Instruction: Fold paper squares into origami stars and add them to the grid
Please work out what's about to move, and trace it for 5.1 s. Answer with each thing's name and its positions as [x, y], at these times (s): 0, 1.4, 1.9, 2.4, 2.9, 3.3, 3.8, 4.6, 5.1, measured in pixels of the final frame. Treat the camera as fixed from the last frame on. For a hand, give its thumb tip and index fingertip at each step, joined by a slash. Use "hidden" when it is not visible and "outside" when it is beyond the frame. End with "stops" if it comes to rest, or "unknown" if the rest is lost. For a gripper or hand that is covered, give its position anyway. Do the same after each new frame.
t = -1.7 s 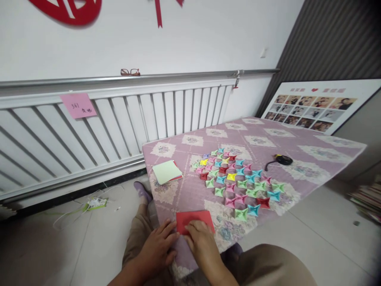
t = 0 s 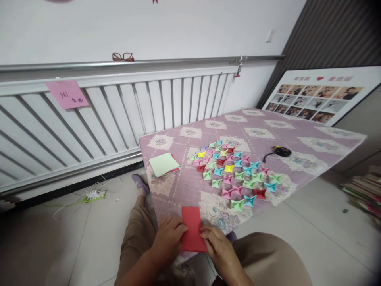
red paper square: [193, 229] [193, 219] [193, 220] [193, 220] [193, 220] [193, 220] [195, 221] stops
left hand: [178, 233]/[188, 231] [184, 223]/[182, 229] [184, 224]/[181, 229] [185, 223]/[182, 229] [184, 224]/[182, 230] [184, 224]/[181, 227] [187, 227]/[197, 222] [188, 228]/[197, 222] [186, 229]/[197, 225]
right hand: [207, 237]/[200, 237] [203, 224]/[203, 229] [203, 223]/[204, 230] [202, 222]/[203, 229] [202, 224]/[202, 226] [202, 223]/[202, 226] [202, 224]/[204, 229] [195, 243]/[190, 230] [203, 245]/[199, 233]

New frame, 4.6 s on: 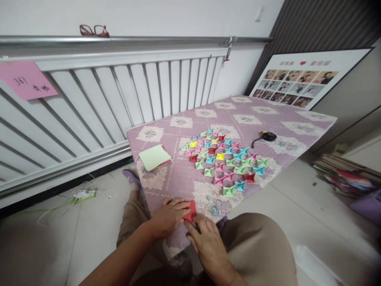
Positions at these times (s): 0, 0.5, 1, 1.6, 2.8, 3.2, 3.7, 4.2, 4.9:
red paper square: [189, 211] [190, 212] [189, 210] [190, 211] [187, 211] [187, 210] [188, 218] [185, 221] [184, 220]
left hand: [183, 218]/[192, 211] [181, 220]/[192, 215] [182, 226]/[196, 221] [182, 228]/[197, 223] [167, 229]/[177, 222] [163, 225]/[173, 217] [177, 227]/[181, 228] [171, 229]/[178, 222] [176, 234]/[182, 226]
right hand: [191, 232]/[185, 221] [198, 234]/[194, 223] [198, 211]/[200, 204] [197, 197]/[197, 199] [202, 215]/[204, 208] [195, 215]/[196, 216] [196, 233]/[189, 230] [191, 233]/[185, 231] [188, 236]/[182, 231]

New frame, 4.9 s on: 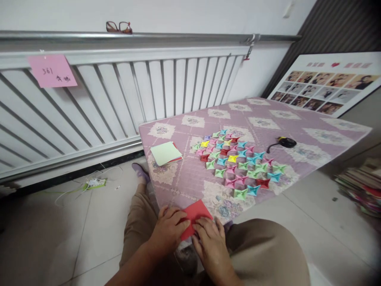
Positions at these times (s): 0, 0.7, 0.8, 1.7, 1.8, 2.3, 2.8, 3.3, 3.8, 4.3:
left hand: [184, 229]/[191, 223] [176, 221]/[177, 223] [176, 219]/[177, 223] [178, 214]/[173, 218] stops
right hand: [197, 232]/[191, 227] [196, 227]/[193, 229] [195, 226]/[194, 229] [193, 222]/[197, 228] [193, 222]/[197, 228] [193, 220]/[196, 227] [193, 220]/[197, 228] [200, 234]/[196, 225] [195, 244]/[192, 227] [197, 244]/[195, 231]

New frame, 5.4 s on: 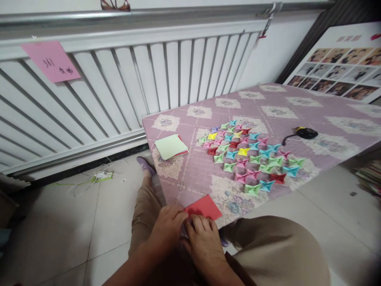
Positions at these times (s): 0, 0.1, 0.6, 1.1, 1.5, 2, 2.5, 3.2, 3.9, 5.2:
red paper square: [202, 209] [202, 210] [202, 211] [201, 212] [199, 208] [198, 207] [199, 215] [200, 229] [197, 223] [200, 208]
left hand: [181, 220]/[185, 216] [182, 226]/[188, 218] [186, 232]/[195, 219] [191, 236]/[198, 224] [184, 223]/[191, 213] [192, 226]/[196, 211] [191, 227]/[197, 215] [191, 216]/[199, 218] [208, 206]/[208, 207] [193, 223]/[196, 223]
right hand: [179, 238]/[183, 218] [180, 238]/[184, 220] [197, 241]/[199, 226] [220, 225]/[217, 213] [218, 219]/[214, 217] [217, 218]/[209, 208] [214, 226]/[209, 227] [218, 220]/[218, 220] [216, 224]/[205, 218] [207, 226]/[202, 219]

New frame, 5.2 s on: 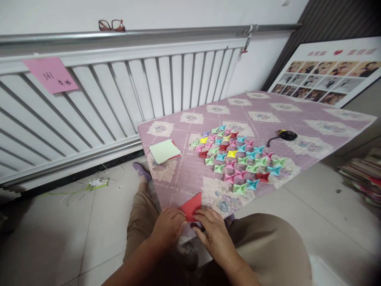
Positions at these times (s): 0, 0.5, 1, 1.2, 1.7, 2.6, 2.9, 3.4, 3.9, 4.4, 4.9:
left hand: [184, 221]/[187, 222] [180, 215]/[181, 216] [182, 209]/[179, 212] [182, 209]/[178, 212] [181, 208]/[177, 212] [182, 208]/[176, 210] [183, 210]/[183, 209] [184, 216]/[189, 213] [174, 220]/[183, 215] [168, 217]/[175, 214] [168, 216]/[175, 214]
right hand: [198, 224]/[193, 217] [199, 219]/[196, 221] [196, 215]/[198, 220] [195, 213]/[199, 219] [195, 212]/[199, 219] [195, 213]/[199, 217] [196, 212]/[199, 216] [194, 223]/[188, 217] [193, 226]/[186, 217] [205, 228]/[195, 220] [198, 221]/[199, 222]

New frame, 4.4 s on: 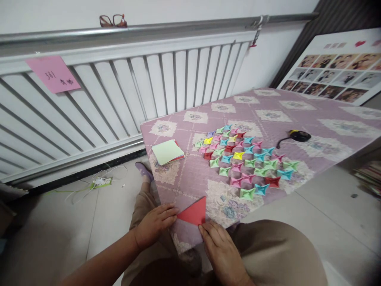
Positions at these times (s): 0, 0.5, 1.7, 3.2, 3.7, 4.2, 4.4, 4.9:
left hand: [170, 222]/[178, 218] [171, 221]/[177, 220] [187, 226]/[187, 225] [188, 220]/[187, 225] [189, 218]/[186, 225] [190, 218]/[185, 225] [189, 219]/[185, 223] [190, 219]/[193, 211]
right hand: [209, 236]/[198, 227] [202, 227]/[203, 228] [203, 225]/[203, 225] [205, 220]/[207, 227] stops

